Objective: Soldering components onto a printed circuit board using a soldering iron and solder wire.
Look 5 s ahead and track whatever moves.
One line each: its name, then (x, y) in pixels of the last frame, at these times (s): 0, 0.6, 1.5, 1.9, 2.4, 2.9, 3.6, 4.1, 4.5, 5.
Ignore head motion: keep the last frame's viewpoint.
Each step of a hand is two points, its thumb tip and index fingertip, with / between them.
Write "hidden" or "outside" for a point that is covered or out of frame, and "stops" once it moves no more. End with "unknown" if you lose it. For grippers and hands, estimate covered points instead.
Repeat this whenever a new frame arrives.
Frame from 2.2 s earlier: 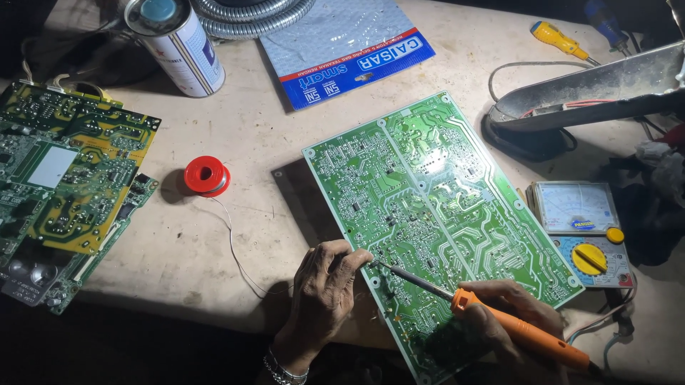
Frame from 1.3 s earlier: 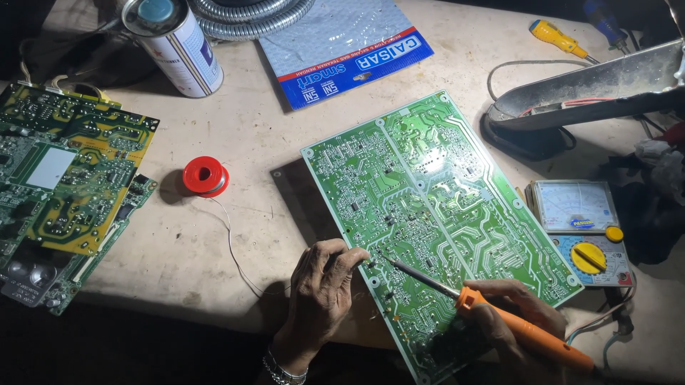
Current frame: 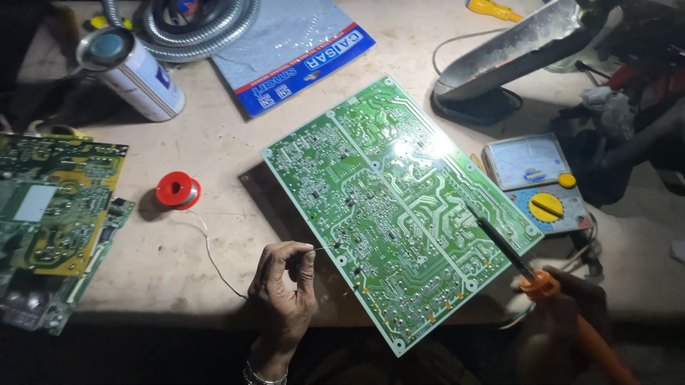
orange-handled soldering iron: hidden (465, 281) (422, 291) (420, 293) (421, 293) (430, 300) (421, 301) (419, 303) (499, 283) (567, 248)
thin silver solder wire: (227, 282) (213, 293) (210, 292) (210, 292) (210, 290) (212, 291) (211, 291) (212, 292) (214, 287) (221, 264)
left hand: (309, 250)/(309, 248) (299, 257)/(301, 254) (306, 261)/(306, 257) (306, 260)/(304, 256) (307, 259)/(306, 256) (310, 262)/(307, 258) (311, 261)/(309, 256) (313, 262)/(311, 257) (305, 260)/(304, 255) (304, 227)/(303, 227)

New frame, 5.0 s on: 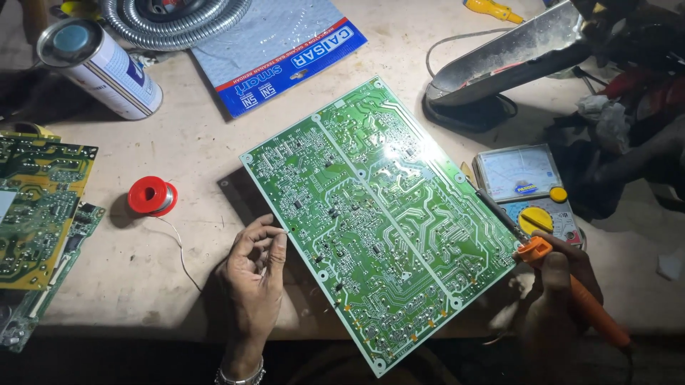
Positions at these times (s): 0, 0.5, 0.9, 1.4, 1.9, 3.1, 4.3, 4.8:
orange-handled soldering iron: (554, 267) (534, 259) (511, 250) (484, 210) (479, 201) (508, 230) (484, 313) (482, 312)
large green circuit board: (385, 219) (386, 220) (378, 219) (352, 205) (351, 198) (352, 194) (357, 199) (357, 199)
thin silver solder wire: (190, 278) (247, 156) (262, 134) (230, 134) (230, 133) (199, 224) (267, 243) (267, 243)
left hand: (281, 238)/(281, 237) (259, 152)/(258, 153) (251, 135)/(251, 137) (222, 139)/(223, 141) (221, 139)/(222, 142) (270, 181)/(268, 181) (377, 246)/(374, 245) (377, 245)/(373, 247)
right hand: (552, 257)/(538, 243) (535, 251)/(525, 233) (507, 243)/(505, 224) (478, 198)/(480, 182) (473, 189)/(474, 171) (497, 218)/(496, 200) (471, 294)/(461, 287) (467, 295)/(459, 289)

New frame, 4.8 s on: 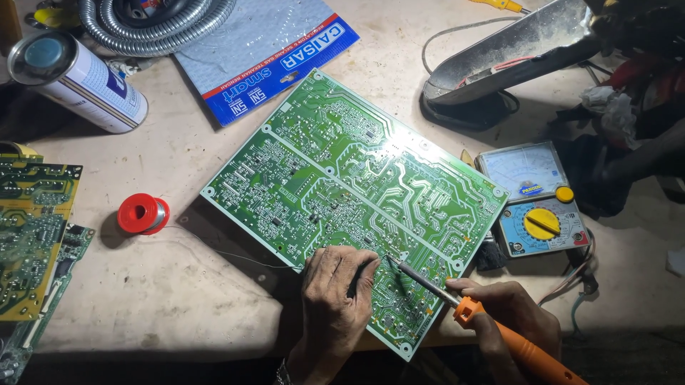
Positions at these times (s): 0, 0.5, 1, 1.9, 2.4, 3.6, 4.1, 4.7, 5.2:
orange-handled soldering iron: (489, 325) (482, 331) (492, 330) (478, 336) (496, 336) (486, 335) stops
right hand: (474, 308)/(465, 301) (465, 317)/(461, 305) (475, 312)/(472, 298) (472, 343)/(470, 309) (483, 326)/(480, 305) (471, 327)/(468, 305) (471, 324)/(466, 302) (512, 323)/(479, 304) (473, 320)/(466, 305)

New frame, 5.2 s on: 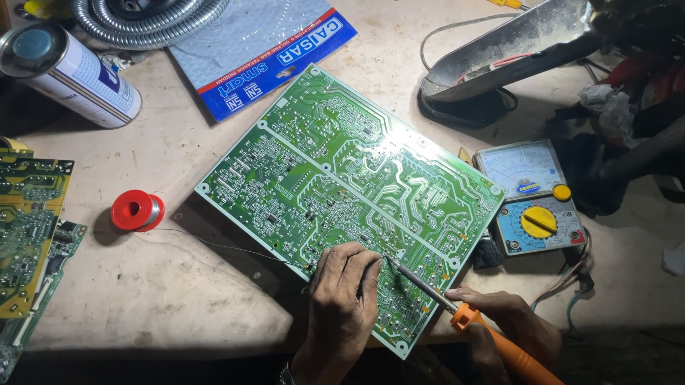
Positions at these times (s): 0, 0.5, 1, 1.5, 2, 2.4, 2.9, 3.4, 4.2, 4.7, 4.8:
orange-handled soldering iron: (485, 332) (511, 330) (493, 326) (493, 324) (500, 313) (501, 312) (520, 319) (502, 329) (488, 339) (481, 342) (482, 344)
thin silver solder wire: (260, 255) (258, 275) (258, 278) (260, 279) (260, 277) (259, 280) (259, 277) (261, 273) stops
right hand: (470, 318)/(463, 302) (502, 314)/(492, 305) (477, 310)/(474, 301) (476, 310)/(467, 299) (481, 308)/(469, 284) (481, 310)/(472, 281) (507, 308)/(493, 290) (489, 325)/(488, 304) (472, 333)/(472, 308) (464, 337)/(467, 310) (463, 338)/(468, 310)

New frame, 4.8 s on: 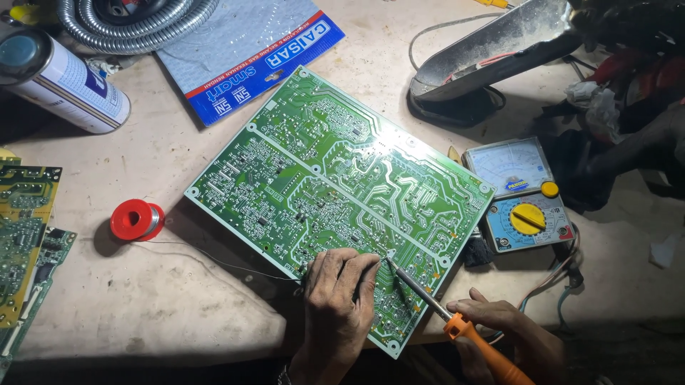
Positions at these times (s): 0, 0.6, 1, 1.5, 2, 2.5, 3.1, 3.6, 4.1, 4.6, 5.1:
orange-handled soldering iron: (473, 340) (510, 285) (485, 273) (482, 274) (483, 275) (482, 275) (481, 269) (478, 268) (479, 270) (484, 270) (479, 299)
thin silver solder wire: (253, 273) (234, 292) (235, 285) (234, 285) (237, 284) (237, 285) (236, 284) (235, 282) (237, 282) (228, 286) (236, 281)
left hand: (377, 261)/(375, 258) (345, 257)/(345, 249) (353, 255)/(352, 251) (353, 254)/(353, 250) (354, 253)/(354, 249) (353, 251)/(353, 246) (350, 246)/(351, 243) (351, 246)/(352, 243) (351, 245)/(353, 243) (339, 247)/(339, 243) (353, 252)/(353, 250)
right hand: (454, 335)/(459, 307) (495, 281)/(481, 261) (468, 271)/(456, 248) (464, 274)/(452, 253) (469, 278)/(454, 254) (467, 275)/(455, 254) (469, 270)/(452, 243) (462, 270)/(450, 246) (466, 271)/(452, 246) (467, 270)/(453, 248) (453, 287)/(448, 278)

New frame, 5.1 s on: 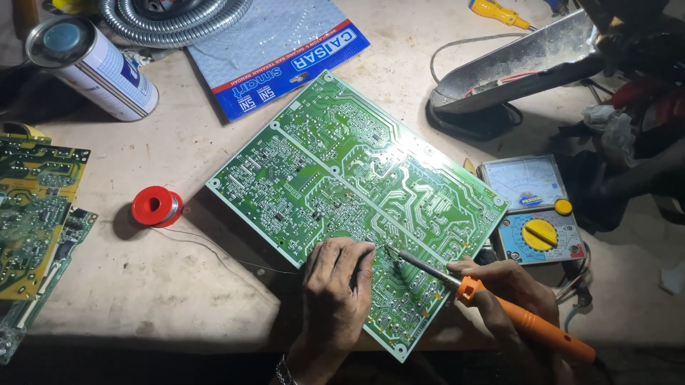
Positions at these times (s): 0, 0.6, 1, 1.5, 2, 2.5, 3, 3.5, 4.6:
orange-handled soldering iron: (493, 303) (488, 305) (489, 305) (491, 303) (486, 306) (483, 313) (482, 314) (483, 313) (489, 315)
thin silver solder wire: (257, 267) (257, 266) (258, 265) (247, 272) (244, 273) (249, 269) (249, 270) (249, 268) (240, 271)
left hand: (372, 249)/(371, 247) (372, 249)/(372, 247) (374, 249)/(374, 247) (353, 248)/(353, 244) (355, 255)/(354, 251) (361, 261)/(361, 261) (364, 261)/(363, 259) (365, 260)/(365, 258) (358, 261)/(356, 258)
right hand: (468, 290)/(463, 281) (471, 293)/(461, 280) (470, 293)/(463, 284) (471, 291)/(463, 284) (469, 294)/(454, 282) (467, 301)/(457, 286) (463, 304)/(455, 283) (465, 304)/(452, 283) (471, 303)/(457, 290)

